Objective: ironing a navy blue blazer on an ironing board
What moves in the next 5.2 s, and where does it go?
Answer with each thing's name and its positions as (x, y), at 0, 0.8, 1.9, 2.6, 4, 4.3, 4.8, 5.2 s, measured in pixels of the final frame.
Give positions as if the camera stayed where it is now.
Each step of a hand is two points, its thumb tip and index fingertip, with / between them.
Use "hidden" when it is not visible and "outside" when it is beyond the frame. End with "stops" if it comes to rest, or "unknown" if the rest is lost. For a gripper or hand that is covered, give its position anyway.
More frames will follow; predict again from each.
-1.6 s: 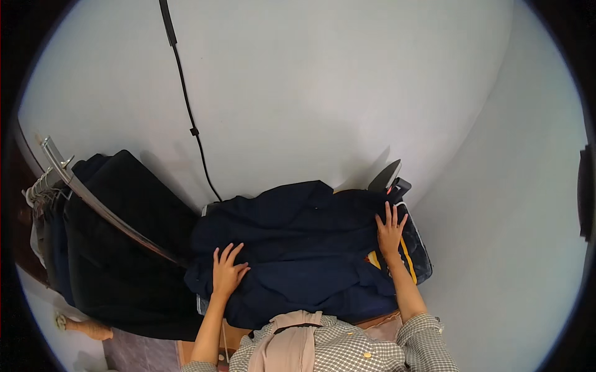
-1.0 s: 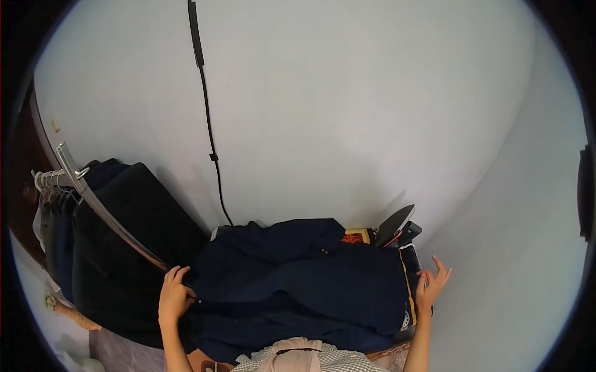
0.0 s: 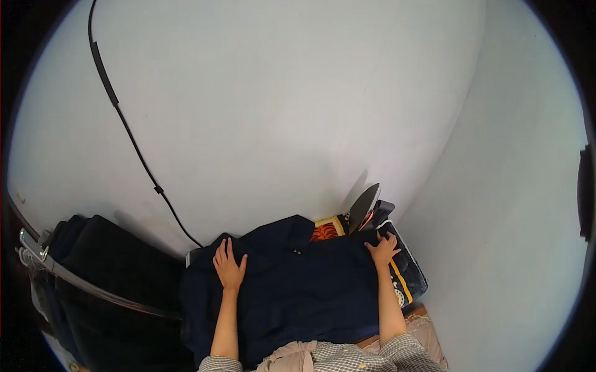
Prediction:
navy blue blazer: (284, 293) (282, 284) (287, 296) (294, 303) (294, 296) (301, 298) (299, 293) (302, 293)
left hand: (242, 253)/(235, 244) (182, 235)/(171, 235) (254, 351)/(255, 343) (233, 326)/(232, 306) (272, 355)/(267, 340) (272, 368)/(272, 360) (274, 363)/(267, 356) (264, 327)/(261, 318)
right hand: (368, 244)/(377, 241) (353, 201)/(351, 191) (342, 342)/(358, 328) (400, 263)/(402, 258) (393, 289)/(401, 283) (438, 288)/(443, 283) (421, 266)/(420, 261) (381, 208)/(383, 196)

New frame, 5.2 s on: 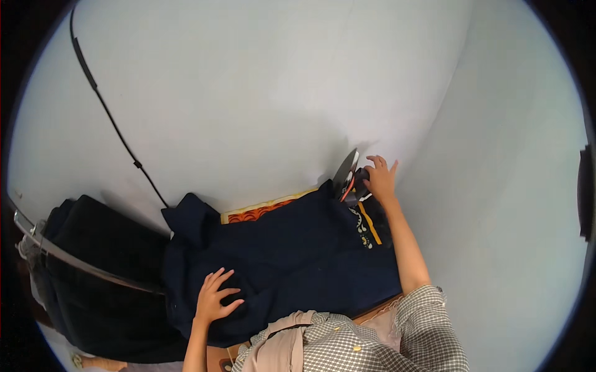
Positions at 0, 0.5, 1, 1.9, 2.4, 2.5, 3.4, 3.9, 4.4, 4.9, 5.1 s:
navy blue blazer: (279, 268) (280, 261) (278, 263) (276, 267) (266, 270) (275, 268) (239, 239) (267, 257) (273, 256) (269, 262) (266, 261)
clothes iron: (352, 179) (388, 209) (396, 218) (388, 212) stops
left hand: (241, 303)/(238, 294) (227, 301)/(222, 294) (182, 255)/(173, 237) (194, 249)/(177, 236) (173, 244)/(170, 246) (185, 247)/(181, 249) (118, 197)/(109, 200) (184, 226)/(160, 221) (221, 284)/(219, 263) (217, 307)/(210, 304) (186, 304)/(178, 303)
right hand: (365, 183)/(366, 170) (408, 210)/(404, 199) (422, 218)/(415, 202) (311, 222)/(302, 202) (314, 207)/(313, 189) (327, 220)/(326, 197) (372, 144)/(373, 135) (322, 194)/(328, 180) (343, 250)/(333, 237) (367, 271)/(367, 261) (376, 263)/(377, 258)

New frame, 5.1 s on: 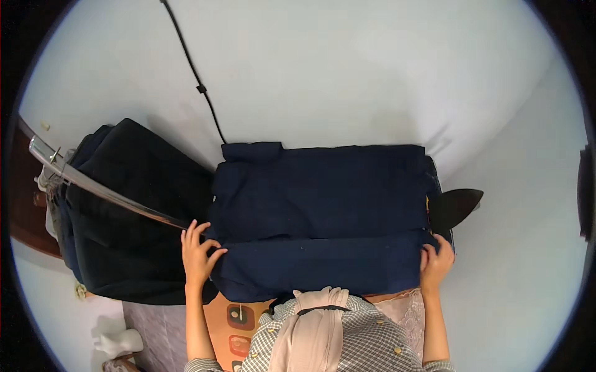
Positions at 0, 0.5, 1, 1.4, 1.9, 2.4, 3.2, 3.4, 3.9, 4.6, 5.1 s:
clothes iron: (454, 207) (454, 207) (454, 207) (454, 207) (454, 207) (454, 207) (425, 189) (351, 205) (399, 197) (327, 207) (418, 202)
left hand: (223, 250)/(215, 248) (229, 224)/(228, 209) (244, 250)/(237, 229) (267, 257)/(266, 235) (249, 247)/(243, 229) unknown
right hand: (425, 250)/(427, 246) (404, 227)/(402, 214) (425, 292)/(426, 288) (347, 263)/(346, 242) (394, 243)/(396, 225) (446, 251)/(456, 243) (441, 173)/(437, 163) (353, 196)/(348, 182) (400, 199)/(401, 180) (326, 196)/(320, 190) (427, 192)/(425, 187)

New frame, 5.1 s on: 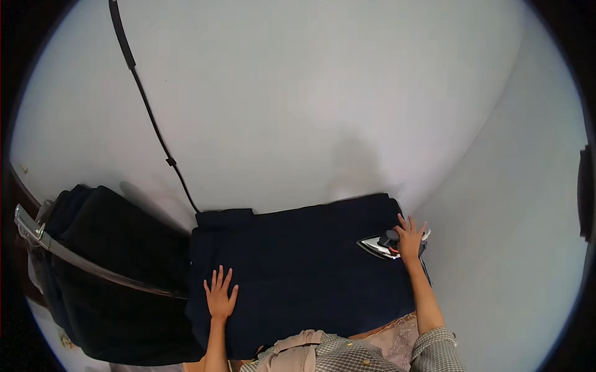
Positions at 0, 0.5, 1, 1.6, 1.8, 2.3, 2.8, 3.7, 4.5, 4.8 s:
clothes iron: (389, 245) (337, 252) (395, 242) (308, 262) (303, 264) (379, 241) (327, 237) (364, 221) (352, 230) (346, 243)
right hand: (397, 234)/(394, 229) (342, 248)/(336, 238) (404, 232)/(400, 227) (310, 253)/(305, 249) (301, 253)/(299, 250) (389, 233)/(383, 226) (328, 226)/(324, 222) (371, 208)/(369, 204) (356, 218)/(356, 214) (351, 231)/(349, 224)

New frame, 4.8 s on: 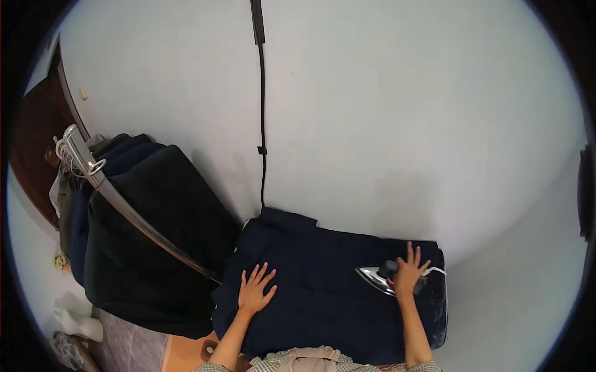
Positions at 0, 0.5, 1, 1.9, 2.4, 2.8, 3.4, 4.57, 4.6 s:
clothes iron: (388, 279) (333, 276) (386, 286) (377, 275) (325, 264) (364, 266) (338, 258) (327, 279) (330, 280)
right hand: (396, 269)/(398, 262) (339, 268)/(339, 264) (396, 277)/(394, 272) (384, 263)/(382, 259) (327, 249)/(322, 241) (368, 253)/(365, 245) (344, 244)/(339, 237) (330, 271)/(327, 262) (332, 272)/(330, 263)

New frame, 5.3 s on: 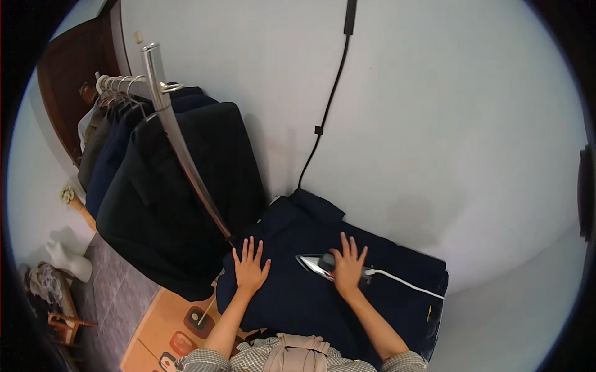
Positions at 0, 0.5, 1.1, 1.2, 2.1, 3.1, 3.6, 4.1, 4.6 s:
clothes iron: (331, 268) (350, 274) (308, 259) (298, 258) (340, 267) (359, 271) (299, 254) (330, 266) (332, 246)
left hand: (269, 260)/(260, 241) (269, 260)/(255, 240) (265, 256)/(255, 238) (264, 256)/(255, 238) (248, 218)/(243, 212) (275, 278)/(271, 259) (275, 278)/(271, 260) (273, 278)/(269, 260) (289, 288)/(294, 270)
right hand: (335, 267)/(334, 250) (357, 265)/(354, 257) (309, 248)/(310, 239) (295, 246)/(295, 234) (343, 255)/(341, 246) (361, 271)/(364, 250) (301, 243)/(300, 235) (333, 259)/(332, 245) (338, 237)/(337, 227)

